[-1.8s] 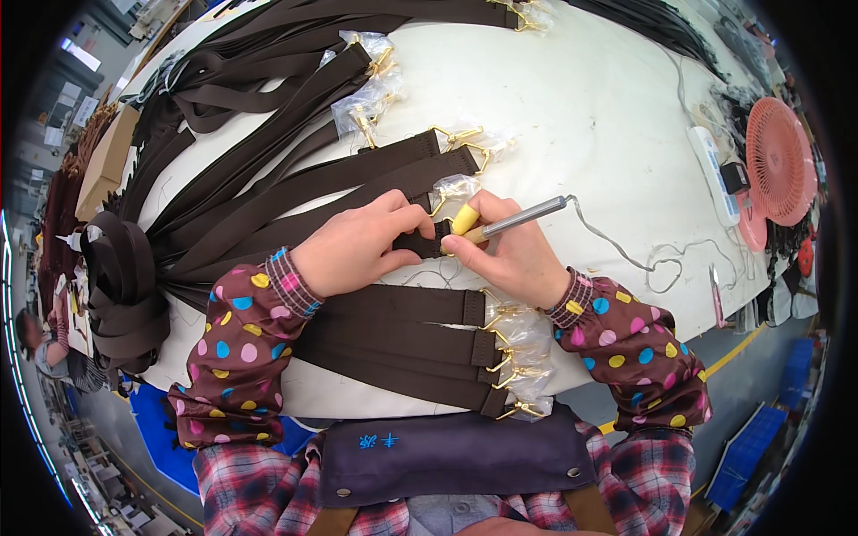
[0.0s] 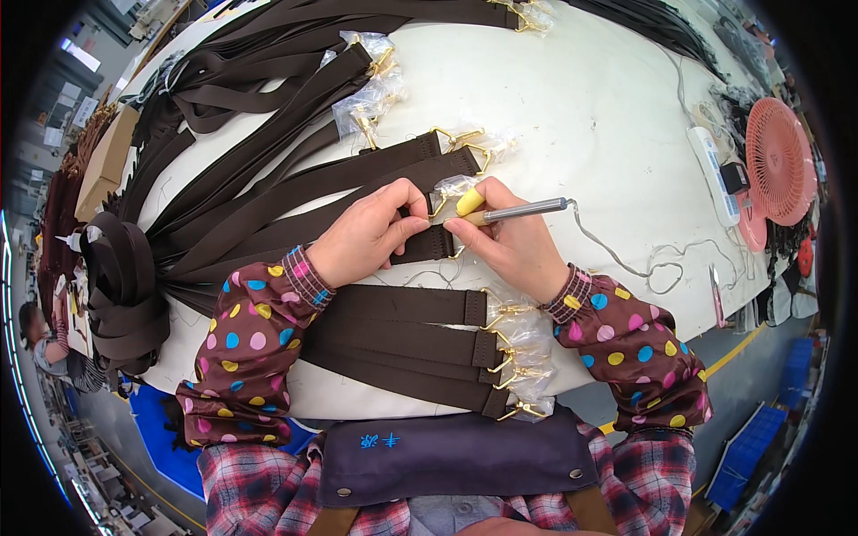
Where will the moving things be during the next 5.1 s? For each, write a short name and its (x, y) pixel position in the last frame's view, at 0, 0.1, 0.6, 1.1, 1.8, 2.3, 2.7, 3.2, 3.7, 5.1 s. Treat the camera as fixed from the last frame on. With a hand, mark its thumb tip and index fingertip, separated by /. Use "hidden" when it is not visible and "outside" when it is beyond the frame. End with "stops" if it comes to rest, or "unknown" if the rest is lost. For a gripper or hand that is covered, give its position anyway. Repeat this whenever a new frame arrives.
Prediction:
corded metal heat pen: (512, 212) (513, 212) (514, 192) (507, 194) (521, 197) (510, 201) (506, 202) (503, 203) (548, 206) (513, 218)
left hand: (424, 226)/(415, 219) (423, 225)/(414, 219) (419, 234)/(410, 225) (420, 232)/(411, 223) (420, 231)/(418, 217) (419, 227)/(413, 223) (421, 230)/(414, 224) (421, 229)/(414, 224) (406, 250)/(389, 225) (422, 248)/(410, 240)
right hand: (450, 226)/(472, 214) (451, 225)/(471, 213) (445, 205)/(463, 193) (443, 203)/(465, 194) (449, 206)/(467, 201) (443, 219)/(461, 211) (442, 219)/(462, 210) (442, 219)/(459, 211) (471, 211)/(489, 205) (445, 239)/(468, 230)

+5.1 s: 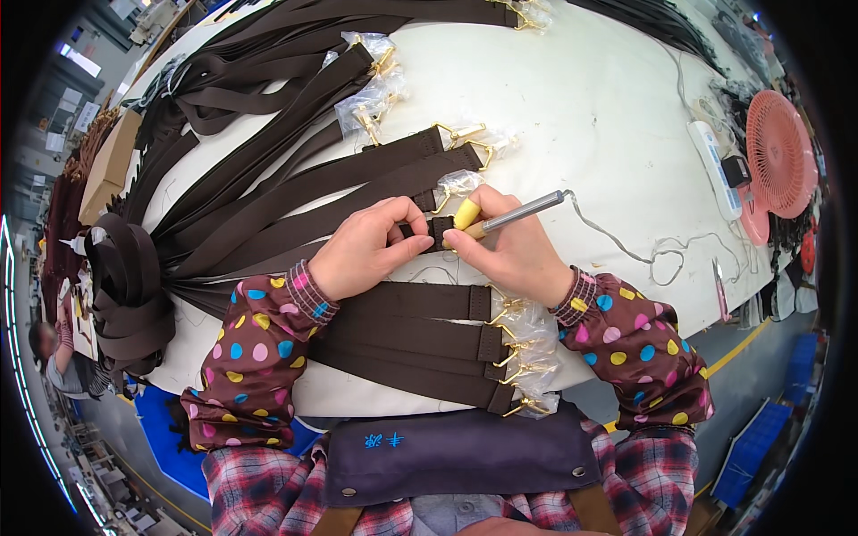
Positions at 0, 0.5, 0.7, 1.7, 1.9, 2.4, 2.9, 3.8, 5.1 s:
corded metal heat pen: (516, 214) (520, 214) (523, 211) (519, 212) (524, 213) (514, 214) (529, 211) (521, 212) (534, 328)
brown strap with gold clasp: (418, 234) (422, 241) (420, 233) (423, 249) (420, 252) (420, 252) (422, 253) (422, 253) (416, 303)
left hand: (426, 246)/(413, 238) (424, 237)/(417, 227) (427, 240)/(428, 223) (430, 235)/(429, 226) (433, 231)/(425, 221) (431, 226)/(422, 220) (435, 229)/(426, 219) (435, 224)/(424, 219) (365, 380)/(398, 287)
right hand: (449, 236)/(471, 228) (452, 232)/(474, 223) (456, 229)/(475, 221) (455, 230)/(473, 225) (455, 229)/(473, 223) (450, 227)/(472, 219) (457, 218)/(479, 213) (455, 224)/(475, 217) (492, 326)/(494, 299)

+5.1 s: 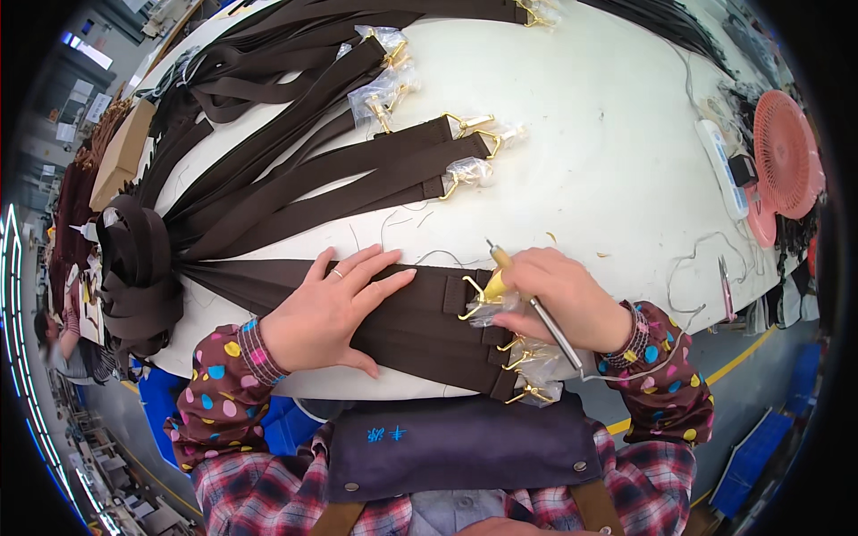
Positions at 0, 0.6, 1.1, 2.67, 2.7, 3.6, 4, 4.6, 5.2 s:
corded metal heat pen: (543, 315) (604, 243) (611, 233) (551, 136) (539, 126) (558, 249) (543, 259) (526, 241) (527, 243)
bunch of brown straps with gold clasps: (389, 326) (361, 299) (101, 206) hidden hidden hidden hidden hidden hidden
brown strap with gold clasp: (375, 153) (375, 153) (375, 153) (375, 153) (375, 153) (386, 238) (411, 243) (445, 244) (429, 247)
left hand: (372, 366)/(408, 272) (359, 321)/(389, 283) (90, 243)/(76, 225) unknown
right hand: (501, 313)/(504, 285) (565, 223)/(566, 211) (576, 211)/(577, 201) (522, 131)/(525, 116) (508, 123)/(511, 105) (517, 241)/(528, 221) (514, 259)/(520, 236) (504, 235)/(501, 219) (507, 234)/(504, 220)

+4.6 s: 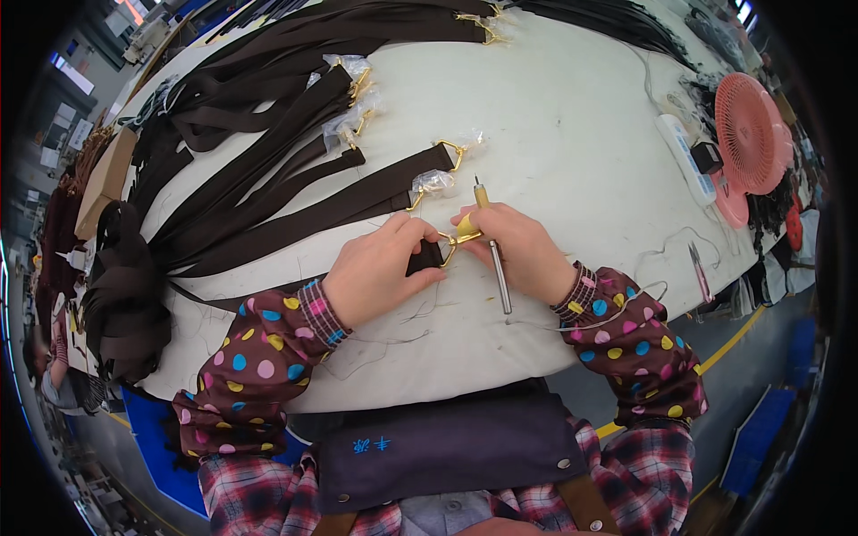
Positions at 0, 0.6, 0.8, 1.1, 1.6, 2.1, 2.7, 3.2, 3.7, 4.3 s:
corded metal heat pen: (493, 248) (495, 250) (497, 250) (502, 250) (511, 219) (505, 222) (504, 224) (503, 225) (499, 225) (501, 211)
brown strap with gold clasp: (418, 259) (403, 263) (392, 264) (376, 269) (406, 257) (405, 258) (403, 257) (407, 260) (408, 256) (399, 265)
left hand: (436, 277)/(432, 245) (397, 260)/(390, 260) (365, 253)/(358, 257) (350, 260)/(344, 233) (421, 274)/(412, 262) (421, 266)/(412, 258) (422, 264)/(411, 258) (418, 282)/(418, 262) (418, 270)/(415, 258) (412, 232)/(403, 230)
right hand: (472, 244)/(468, 229) (475, 243)/(471, 230) (477, 244)/(473, 231) (480, 236)/(466, 218) (446, 243)/(461, 241) (441, 247)/(465, 241) (443, 245)/(464, 242) (436, 252)/(463, 242) (436, 252)/(461, 243) (440, 228)/(464, 224)

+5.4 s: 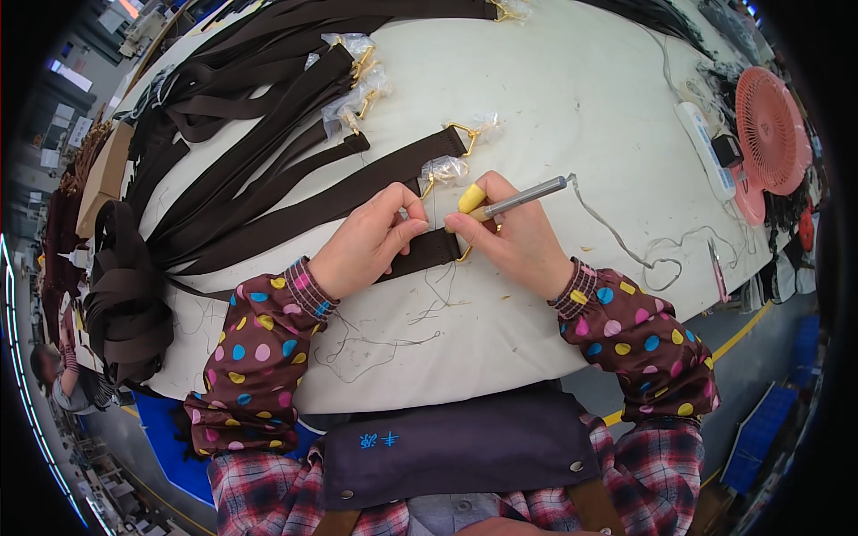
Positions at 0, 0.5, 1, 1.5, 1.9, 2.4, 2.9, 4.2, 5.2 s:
corded metal heat pen: (515, 201) (514, 197) (511, 201) (508, 202) (525, 211) (511, 235) (510, 238) (525, 214) (532, 208)
brown strap with gold clasp: (409, 257) (407, 261) (408, 259) (407, 260) (392, 260) (406, 253) (410, 242) (424, 248) (418, 253)
left hand: (419, 226)/(413, 224) (418, 236)/(416, 217) (420, 230)/(412, 222) (423, 231)/(413, 223) (391, 219)/(384, 206) (394, 298)/(422, 279) (403, 260)/(394, 240) (438, 232)/(429, 232) (433, 247)/(436, 234)
right hand: (450, 220)/(476, 214) (449, 219)/(473, 213) (442, 222)/(470, 214) (439, 224)/(470, 214) (457, 214)/(468, 199) (476, 237)/(478, 204) (486, 240)/(481, 210) (460, 234)/(478, 224) (464, 228)/(485, 225)

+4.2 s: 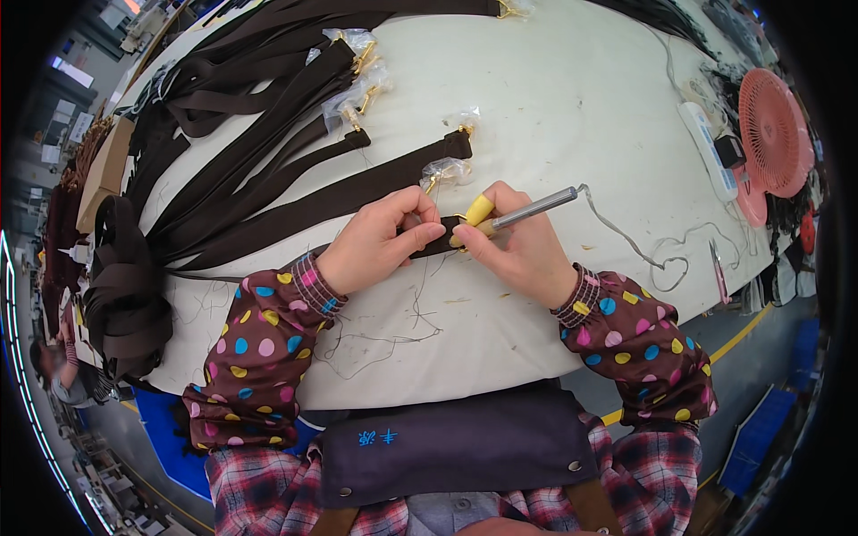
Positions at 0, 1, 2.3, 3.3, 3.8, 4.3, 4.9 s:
corded metal heat pen: (526, 212) (533, 206) (531, 201) (515, 203) (532, 197) (540, 196) (547, 191)
brown strap with gold clasp: (424, 245) (418, 250) (417, 246) (421, 247) (429, 246) (429, 233) (434, 232)
left hand: (439, 229)/(429, 228) (433, 244)/(436, 231) (435, 216)/(431, 212) (438, 209)/(426, 208) (433, 225)/(427, 208) (440, 228)/(434, 214) (449, 230)/(443, 210)
right hand: (461, 231)/(478, 222) (465, 225)/(485, 222) (463, 218)/(483, 213) (453, 215)/(475, 206) (466, 208)/(486, 202) (473, 202)/(494, 201) (481, 195)/(498, 192)

